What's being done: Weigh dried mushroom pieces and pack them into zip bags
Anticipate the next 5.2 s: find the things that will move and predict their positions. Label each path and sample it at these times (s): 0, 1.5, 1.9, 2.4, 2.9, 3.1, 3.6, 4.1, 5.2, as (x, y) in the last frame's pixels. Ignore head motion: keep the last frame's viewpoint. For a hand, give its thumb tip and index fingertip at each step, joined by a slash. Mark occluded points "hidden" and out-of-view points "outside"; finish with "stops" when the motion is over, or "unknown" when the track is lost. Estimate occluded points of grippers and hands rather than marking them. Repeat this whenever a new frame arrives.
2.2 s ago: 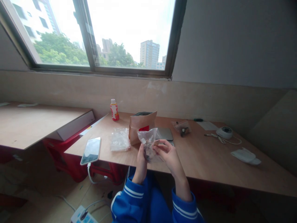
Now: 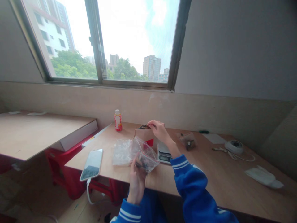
clear zip bag with red seal: (145, 155) (148, 152) (143, 149) (136, 146) (139, 146) (145, 151) (131, 148) (129, 148) (123, 152)
dark dried mushroom pieces: hidden (149, 155) (153, 139) (149, 125) hidden hidden hidden hidden hidden
tan dried mushroom pieces: hidden hidden hidden hidden (138, 157) (142, 158) (154, 132) hidden hidden
left hand: (138, 160)/(139, 152) (146, 160)/(146, 156) (137, 157)/(136, 152) (130, 156)/(128, 149) (134, 157)/(133, 151) (139, 157)/(133, 151) (125, 157)/(124, 157) (124, 157)/(121, 157) (120, 152)/(117, 150)
right hand: (150, 125)/(146, 127) (149, 156)/(146, 150) (155, 141)/(156, 137) (152, 127)/(147, 122) (151, 147)/(147, 151) (145, 157)/(142, 154) (158, 135)/(157, 130) (156, 128)/(153, 127) (187, 143)/(185, 142)

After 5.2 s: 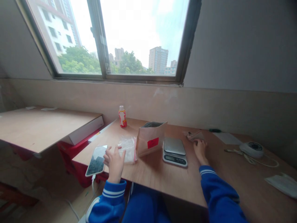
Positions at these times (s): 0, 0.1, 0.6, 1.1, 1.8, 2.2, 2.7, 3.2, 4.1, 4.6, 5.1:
clear zip bag with red seal: (197, 138) (198, 138) (199, 144) (171, 154) (156, 164) (156, 175) (177, 166) (167, 160) (165, 159) (149, 152) (140, 150)
dried mushroom pieces: hidden hidden hidden hidden hidden hidden hidden hidden (169, 160) (180, 138) (152, 125)
bunch of dried mushroom pieces: hidden hidden hidden hidden hidden hidden hidden hidden hidden (148, 157) (139, 155)
left hand: (124, 150)/(121, 148) (122, 144)/(119, 141) (130, 146)/(131, 145) (153, 154)/(160, 161) (164, 167)/(165, 169) (163, 170)/(166, 179) (164, 168)/(165, 180) (157, 164)/(159, 155) (159, 164)/(158, 152) (141, 158)/(145, 150) (132, 156)/(137, 148)
right hand: (196, 143)/(193, 141) (200, 142)/(197, 139) (207, 150)/(204, 144) (182, 159)/(179, 157) (166, 171)/(165, 172) (167, 170)/(166, 173) (194, 160)/(195, 163) (182, 156)/(186, 155) (167, 161)/(168, 155) (179, 138)/(182, 135) (153, 128)/(151, 123)

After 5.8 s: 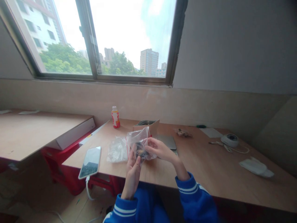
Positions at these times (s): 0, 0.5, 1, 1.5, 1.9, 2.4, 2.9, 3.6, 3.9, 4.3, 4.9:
clear zip bag with red seal: (140, 144) (146, 147) (147, 149) (149, 148) (136, 145) (123, 145) (123, 145) (151, 147) (133, 152) (121, 149) (122, 149)
clear zip bag with red seal: (183, 133) (183, 133) (183, 133) (183, 133) (183, 133) (183, 133) (183, 133) (183, 133) (183, 133) (184, 133) (197, 130)
bunch of dried mushroom pieces: (141, 151) (143, 153) (144, 152) (149, 151) (161, 139) (150, 121) hidden hidden hidden hidden hidden
left hand: (139, 156)/(135, 144) (141, 154)/(137, 147) (143, 157)/(137, 147) (143, 156)/(138, 146) (134, 155)/(132, 148) (123, 155)/(120, 147) (123, 155)/(120, 147) (143, 161)/(144, 151) (122, 158)/(122, 151) (114, 154)/(113, 153) (128, 149)/(128, 144)
right hand: (145, 148)/(142, 144) (147, 153)/(147, 146) (146, 154)/(144, 148) (148, 151)/(146, 145) (160, 137)/(159, 132) (148, 124)/(145, 118) (144, 124)/(143, 119) (158, 136)/(154, 137) (168, 140)/(162, 138) (180, 138)/(176, 135) (198, 131)/(206, 124)

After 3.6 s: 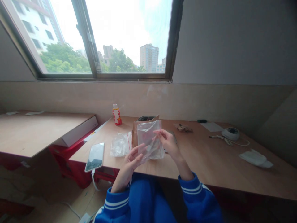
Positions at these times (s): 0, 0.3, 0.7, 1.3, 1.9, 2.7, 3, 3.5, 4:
clear zip bag with red seal: (150, 141) (134, 146) (124, 144) stops
clear zip bag with red seal: (183, 128) (183, 128) (184, 128) (196, 124) (175, 155) (152, 153) (155, 157) (153, 152) (156, 152)
left hand: (143, 153)/(145, 145) (124, 152)/(124, 146) (117, 149)/(116, 148) (130, 145)/(130, 140) (164, 152)/(166, 154) (155, 151)/(155, 155) (158, 153)/(158, 158) (156, 152)/(158, 159) (153, 152)/(153, 162)
right hand: (157, 130)/(154, 132) (168, 134)/(162, 132) (181, 132)/(177, 129) (197, 124)/(205, 118) (180, 143)/(181, 137) (157, 155)/(156, 157) (157, 153)/(154, 156) (158, 153)/(155, 159) (169, 148)/(167, 148)

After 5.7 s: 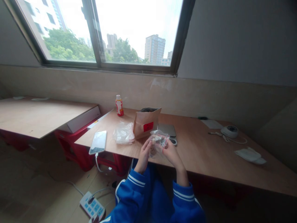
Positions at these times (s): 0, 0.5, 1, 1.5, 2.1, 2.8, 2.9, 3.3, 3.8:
clear zip bag with red seal: (158, 143) (157, 142) (150, 139) (145, 139) (144, 138) (147, 136) (148, 136) (147, 135) (141, 135)
dried mushroom pieces: (158, 142) (157, 142) (165, 136) (160, 105) hidden hidden hidden hidden hidden
pale dried mushroom pieces: hidden hidden (149, 147) (145, 147) (143, 146) (144, 141) (146, 140) (146, 138) (157, 128)
left hand: (151, 141)/(153, 136) (151, 141)/(153, 135) (142, 139)/(149, 136) (138, 140)/(143, 135) (138, 142)/(142, 137) (146, 142)/(143, 138) (146, 142)/(144, 138) (145, 141)/(142, 136) (140, 140)/(137, 135)
right hand: (156, 143)/(156, 136) (154, 141)/(156, 136) (161, 136)/(164, 133) (158, 106)/(161, 104) (163, 106)/(159, 105) (146, 142)/(144, 138) (148, 141)/(145, 137) (148, 135)/(145, 134) (158, 128)/(157, 126)

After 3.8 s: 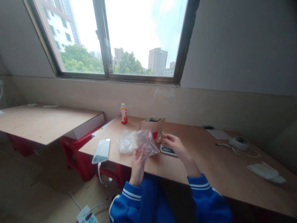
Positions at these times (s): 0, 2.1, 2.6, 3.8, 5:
clear zip bag with red seal: (145, 144) (128, 142) stops
left hand: (144, 150)/(141, 145) (125, 141)/(122, 137) (153, 153)/(158, 151) (155, 156)/(157, 153) (154, 157)/(157, 153)
right hand: (163, 138)/(161, 136) (183, 150)/(178, 151) (196, 157)/(192, 158) (181, 151)/(175, 148) (185, 152)/(180, 149)

